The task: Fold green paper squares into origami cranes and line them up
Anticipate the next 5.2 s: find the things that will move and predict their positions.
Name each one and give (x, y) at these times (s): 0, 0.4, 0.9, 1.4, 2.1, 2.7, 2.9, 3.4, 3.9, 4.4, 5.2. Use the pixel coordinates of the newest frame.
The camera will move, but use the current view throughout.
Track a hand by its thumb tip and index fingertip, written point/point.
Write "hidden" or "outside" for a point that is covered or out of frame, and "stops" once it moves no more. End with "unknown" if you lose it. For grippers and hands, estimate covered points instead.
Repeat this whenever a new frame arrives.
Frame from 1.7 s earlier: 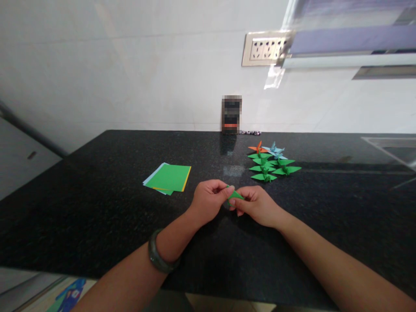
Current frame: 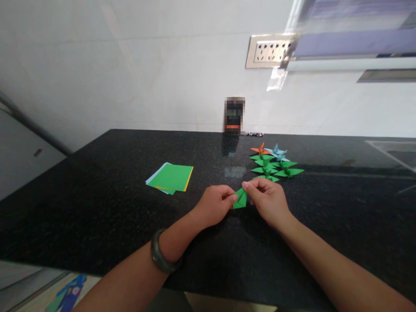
partly folded green origami paper: (240, 199) (242, 192) (238, 190) (239, 197) (239, 195) (242, 198) (243, 196) (234, 182) (238, 193) (240, 199) (237, 198)
left hand: (238, 197)/(236, 204) (240, 196)/(241, 190) (231, 186)/(235, 188) (241, 191)/(238, 199) (241, 194)/(241, 200) (245, 196)/(245, 203) (246, 196)/(245, 201) (233, 180)/(227, 176) (242, 191)/(238, 189) (240, 193)/(236, 192) (239, 191)/(238, 193)
right hand: (243, 183)/(247, 192) (249, 177)/(252, 188) (246, 180)/(248, 189) (242, 183)/(245, 192) (241, 183)/(241, 188) (242, 183)/(247, 194) (244, 181)/(243, 190) (239, 190)/(242, 192) (240, 187)/(240, 188) (243, 192)/(244, 191) (238, 191)/(239, 193)

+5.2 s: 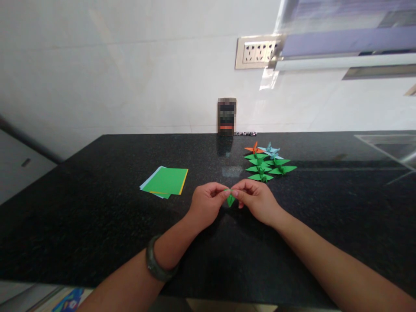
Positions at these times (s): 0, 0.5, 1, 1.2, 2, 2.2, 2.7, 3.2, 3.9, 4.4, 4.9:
partly folded green origami paper: (231, 198) (230, 197) (233, 186) (231, 188) (230, 187) (231, 185) (231, 185) (228, 185) (233, 185) (231, 185) (232, 188)
left hand: (232, 192)/(231, 193) (229, 184)/(229, 194) (232, 191)/(231, 194) (225, 182)/(224, 187) (235, 195)/(232, 186) (225, 182)/(229, 187) (228, 187)/(233, 183) (225, 182)/(231, 185) (232, 188)/(232, 183) (237, 192)/(234, 185) (236, 194)/(233, 188)
right hand: (230, 192)/(232, 194) (230, 189)/(236, 196) (235, 187)/(236, 181) (234, 189)/(233, 184) (235, 186)/(238, 198) (238, 182)/(241, 196) (241, 185)/(234, 179) (237, 186)/(231, 178) (242, 182)/(238, 180) (238, 187)/(236, 185) (240, 186)/(234, 186)

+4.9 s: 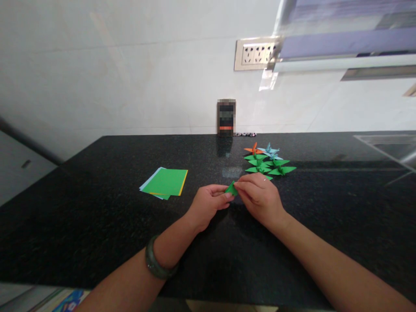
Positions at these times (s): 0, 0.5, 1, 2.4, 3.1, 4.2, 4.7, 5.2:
left hand: (235, 195)/(232, 189) (236, 197)/(234, 192) (232, 197)/(234, 193) (225, 180)/(232, 185) (232, 187)/(238, 190) (236, 190)/(238, 188) (229, 189)/(234, 187) (231, 195)/(235, 192)
right hand: (239, 187)/(233, 187) (235, 191)/(231, 193) (227, 202)/(224, 203) (236, 186)/(239, 192) (230, 190)/(237, 192) (230, 190)/(236, 195) (234, 184)/(234, 187) (229, 187)/(231, 190)

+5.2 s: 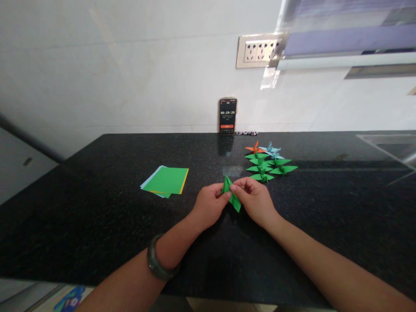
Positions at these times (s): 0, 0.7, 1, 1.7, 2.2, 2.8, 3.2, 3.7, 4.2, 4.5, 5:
partly folded green origami paper: (231, 192) (223, 189) (227, 191) (227, 191) (229, 193) (224, 191) (226, 189) (226, 190) (224, 186) (222, 186) (228, 182)
left hand: (232, 194)/(236, 191) (223, 182)/(218, 198) (227, 186)/(230, 190) (226, 184)/(227, 191) (226, 186)/(228, 191) (222, 183)/(223, 185) (222, 183)/(223, 181) (224, 186)/(225, 183) (226, 182)/(225, 191) (224, 181)/(222, 189) (230, 184)/(233, 189)
right hand: (230, 186)/(233, 189) (229, 193)/(231, 195) (233, 192)/(232, 202) (229, 188)/(228, 196) (232, 185)/(234, 199) (227, 193)/(230, 198) (229, 193)/(230, 196) (228, 189)/(228, 197) (222, 195)/(226, 207) (222, 198)/(225, 207) (234, 192)/(233, 197)

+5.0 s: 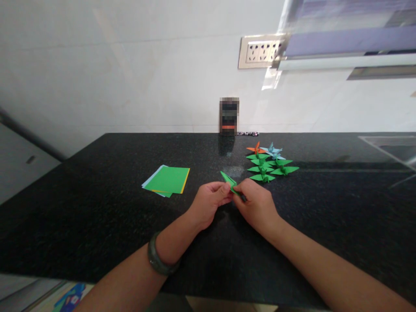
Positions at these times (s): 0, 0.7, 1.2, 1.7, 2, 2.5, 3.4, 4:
left hand: (231, 184)/(234, 189) (238, 192)/(238, 190) (232, 186)/(234, 185) (237, 190)/(240, 182) (234, 189)/(238, 179) (234, 192)/(239, 178) (239, 193)/(241, 190) (242, 196)/(244, 189)
right hand: (235, 192)/(234, 196) (239, 185)/(235, 184) (239, 184)/(236, 186) (239, 183)/(231, 177) (242, 182)/(235, 179) (241, 182)/(238, 184) (235, 189)/(233, 191) (237, 186)/(237, 186)

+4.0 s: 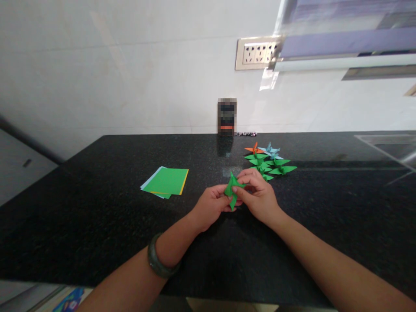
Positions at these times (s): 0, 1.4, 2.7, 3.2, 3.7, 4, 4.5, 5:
partly folded green origami paper: (233, 188) (225, 196) (229, 197) (228, 197) (233, 189) (230, 188) (228, 188) (227, 192)
left hand: (240, 196)/(242, 189) (233, 189)/(237, 190) (230, 187)/(236, 182) (227, 182)/(235, 180) (233, 186)/(239, 186) (229, 183)/(235, 184) (228, 183)/(231, 185) (227, 183)/(229, 192)
right hand: (235, 187)/(236, 186) (228, 203)/(225, 204) (229, 192)/(233, 192) (227, 191)/(231, 194) (232, 184)/(237, 186) (234, 181)/(230, 186) (230, 183)/(232, 187) (228, 186)/(234, 192)

